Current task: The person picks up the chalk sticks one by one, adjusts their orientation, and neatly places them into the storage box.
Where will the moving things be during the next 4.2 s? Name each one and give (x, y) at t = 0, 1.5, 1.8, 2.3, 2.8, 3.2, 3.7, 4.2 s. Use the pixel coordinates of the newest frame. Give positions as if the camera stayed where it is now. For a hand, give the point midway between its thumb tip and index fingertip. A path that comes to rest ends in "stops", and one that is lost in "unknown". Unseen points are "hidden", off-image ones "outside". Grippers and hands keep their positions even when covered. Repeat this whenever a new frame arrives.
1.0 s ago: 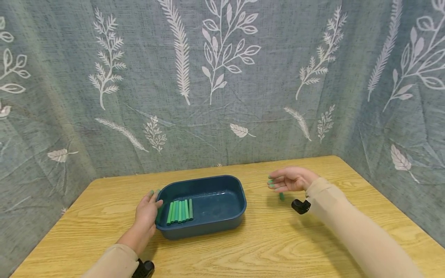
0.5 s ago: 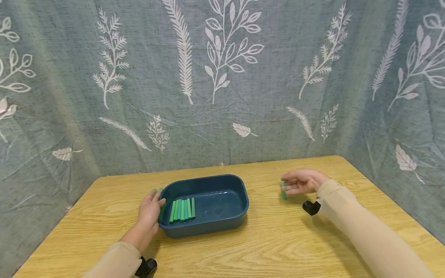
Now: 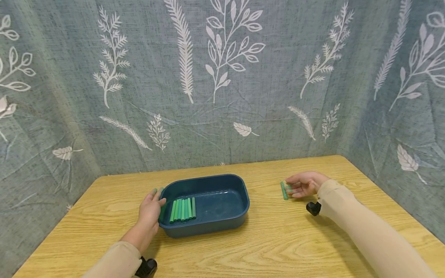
green chalk stick: (284, 191) (282, 187) (280, 181) (271, 176) (262, 176) (253, 176) (241, 177) (233, 178)
right hand: (273, 180) (270, 180) (268, 174) (259, 169) (250, 169) (242, 169) (231, 169) (222, 170)

